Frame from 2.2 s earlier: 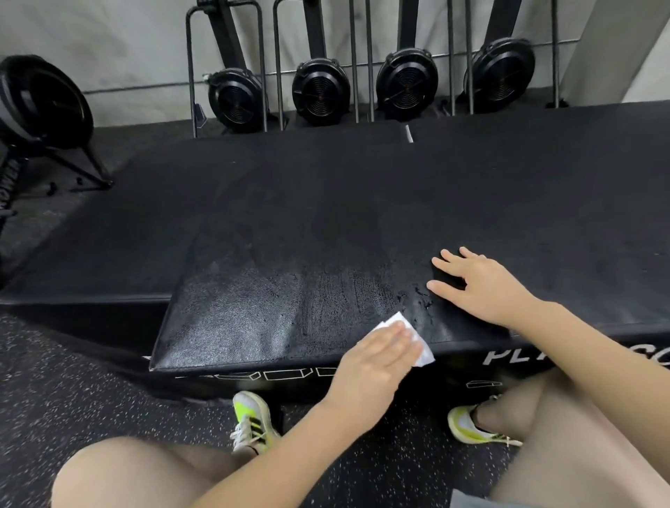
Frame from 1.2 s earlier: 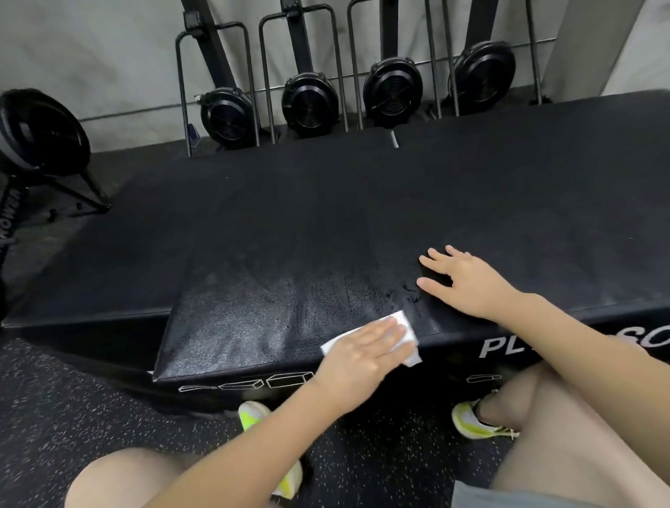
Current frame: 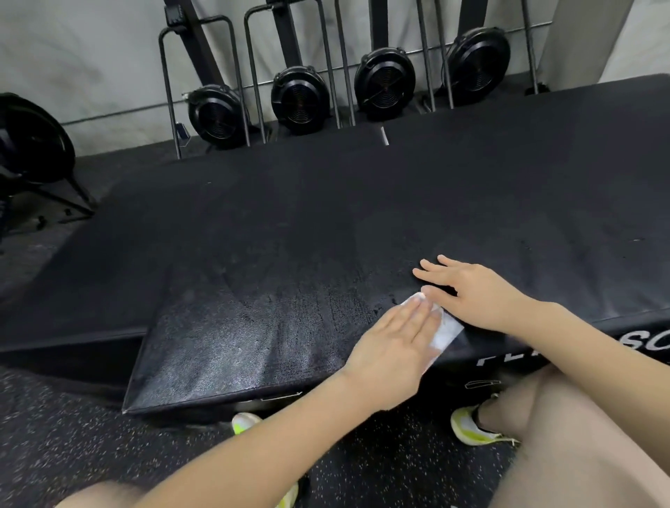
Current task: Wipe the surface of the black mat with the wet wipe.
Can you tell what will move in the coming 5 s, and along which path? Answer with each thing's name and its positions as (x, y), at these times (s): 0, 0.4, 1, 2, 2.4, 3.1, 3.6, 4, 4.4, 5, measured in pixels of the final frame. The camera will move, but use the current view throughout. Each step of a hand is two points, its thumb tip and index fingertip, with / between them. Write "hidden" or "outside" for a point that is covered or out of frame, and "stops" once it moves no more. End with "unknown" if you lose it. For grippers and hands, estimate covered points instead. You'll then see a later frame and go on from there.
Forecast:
white wet wipe: (431, 323) (384, 273) (387, 271) (369, 238) (379, 232) (366, 203) (371, 209) (348, 163) (376, 167) (386, 177)
left hand: (427, 348)/(425, 311) (394, 288)/(390, 261) (405, 286)/(400, 261) (377, 242)/(373, 218) (384, 237)/(378, 219) (369, 206)/(368, 190) (373, 211)/(370, 192) (354, 162)/(342, 170) (381, 173)/(384, 165) (391, 182)/(394, 173)
right hand: (426, 288)/(413, 268) (432, 279)/(413, 268) (431, 282)/(414, 266) (403, 246)/(400, 222) (400, 248)/(398, 222) (394, 223)/(396, 211) (385, 190)/(388, 176) (384, 190)/(386, 175) (384, 189)/(386, 174) (394, 191)/(406, 169)

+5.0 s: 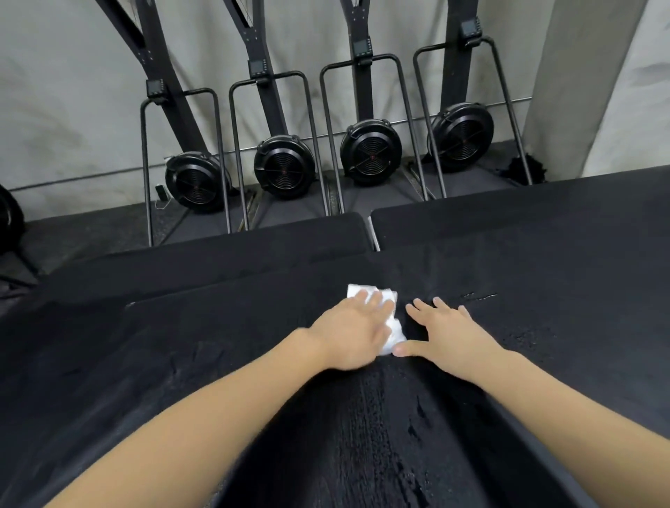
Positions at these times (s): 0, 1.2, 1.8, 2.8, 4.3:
white wet wipe: (377, 315) (398, 357) (410, 424) (409, 507) outside
left hand: (385, 327)/(389, 307) (409, 368)/(401, 330) (422, 433)/(414, 394) outside/(416, 452) outside
right hand: (390, 347)/(405, 299) (429, 363)/(411, 307) (465, 444)/(450, 386) (484, 493)/(461, 414) (484, 486)/(466, 414)

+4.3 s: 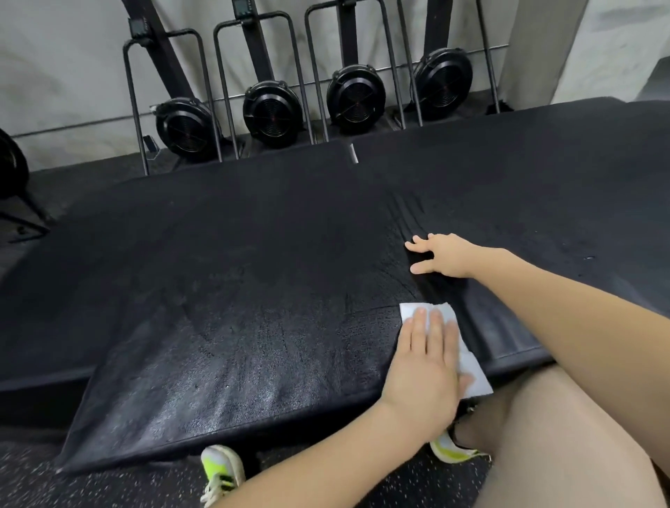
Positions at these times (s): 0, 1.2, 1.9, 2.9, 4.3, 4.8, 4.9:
white wet wipe: (440, 346) (346, 374) (148, 424) (258, 320) (187, 296) (135, 306) (152, 294)
left hand: (460, 363)/(441, 312) (344, 401)/(345, 349) (157, 453)/(150, 401) (275, 336)/(268, 295) (197, 302)/(188, 279) (144, 314)/(146, 289) (165, 301)/(164, 278)
right hand: (410, 268)/(405, 241) (414, 267)/(411, 246) (400, 273)/(403, 254) (411, 267)/(407, 250) (234, 344)/(247, 303) stops

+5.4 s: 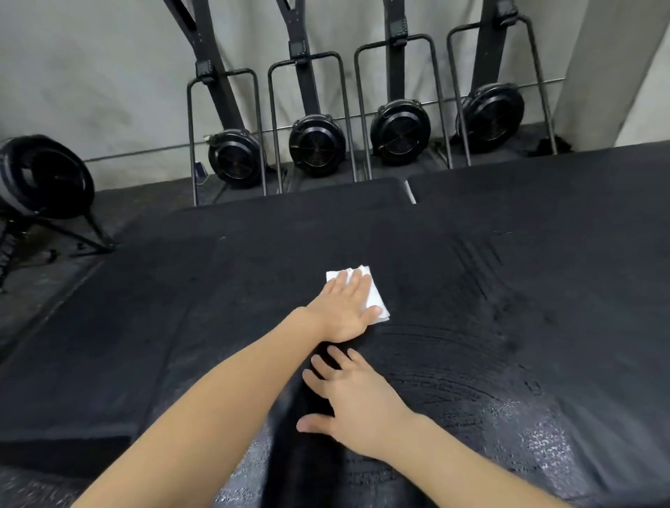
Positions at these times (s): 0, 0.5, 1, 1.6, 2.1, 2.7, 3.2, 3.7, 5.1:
white wet wipe: (358, 294) (427, 287) (458, 280) (305, 282) (225, 306) (226, 280) (332, 255) (408, 241) (259, 253)
left hand: (376, 305)/(366, 274) (445, 300)/(438, 267) (472, 290)/(463, 261) (317, 289)/(308, 262) (234, 315)/(230, 284) (239, 285)/(233, 263) (347, 262)/(339, 239) (425, 249)/(421, 228) (268, 259)/(263, 239)
right hand: (299, 418)/(306, 364) (393, 353)/(382, 324) (396, 343)/(389, 325) (359, 338)/(369, 306) (271, 310)/(286, 280) (274, 308)/(287, 282) (363, 272)/(377, 263) (395, 292)/(402, 263) (322, 261)/(337, 242)

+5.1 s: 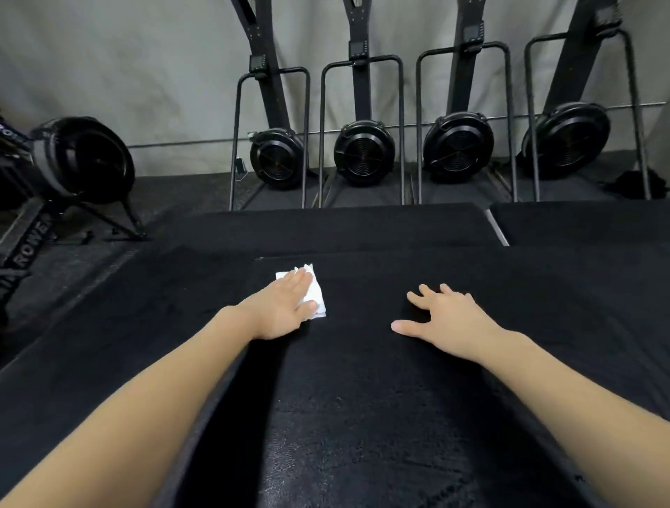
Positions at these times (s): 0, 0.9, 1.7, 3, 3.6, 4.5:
white wet wipe: (301, 291) (307, 267) (548, 269) outside outside outside
left hand: (313, 302)/(309, 272) (323, 271)/(312, 260) (578, 277)/(552, 247) outside outside outside
right hand: (392, 322)/(408, 291) (395, 321)/(406, 291) (533, 345)/(516, 317) outside outside unknown

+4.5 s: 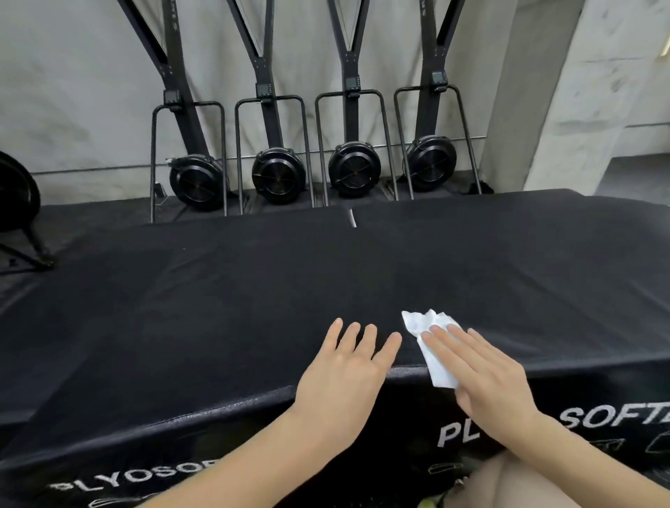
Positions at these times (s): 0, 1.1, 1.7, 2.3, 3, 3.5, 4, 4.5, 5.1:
white wet wipe: (437, 345) (273, 411) (351, 396) (359, 397) (333, 366) (352, 364) (355, 357) (349, 397) (248, 435)
left hand: (347, 399)/(384, 339) (242, 401)/(249, 355) (255, 416)/(278, 325) (261, 412)/(280, 321) stops
right hand: (476, 355)/(431, 331) (274, 414)/(271, 387) (343, 405)/(349, 376) (348, 408)/(349, 380) (331, 376)/(323, 368) (361, 375)/(348, 374) (365, 369)/(350, 361) (349, 406)/(340, 389) (255, 450)/(243, 440)

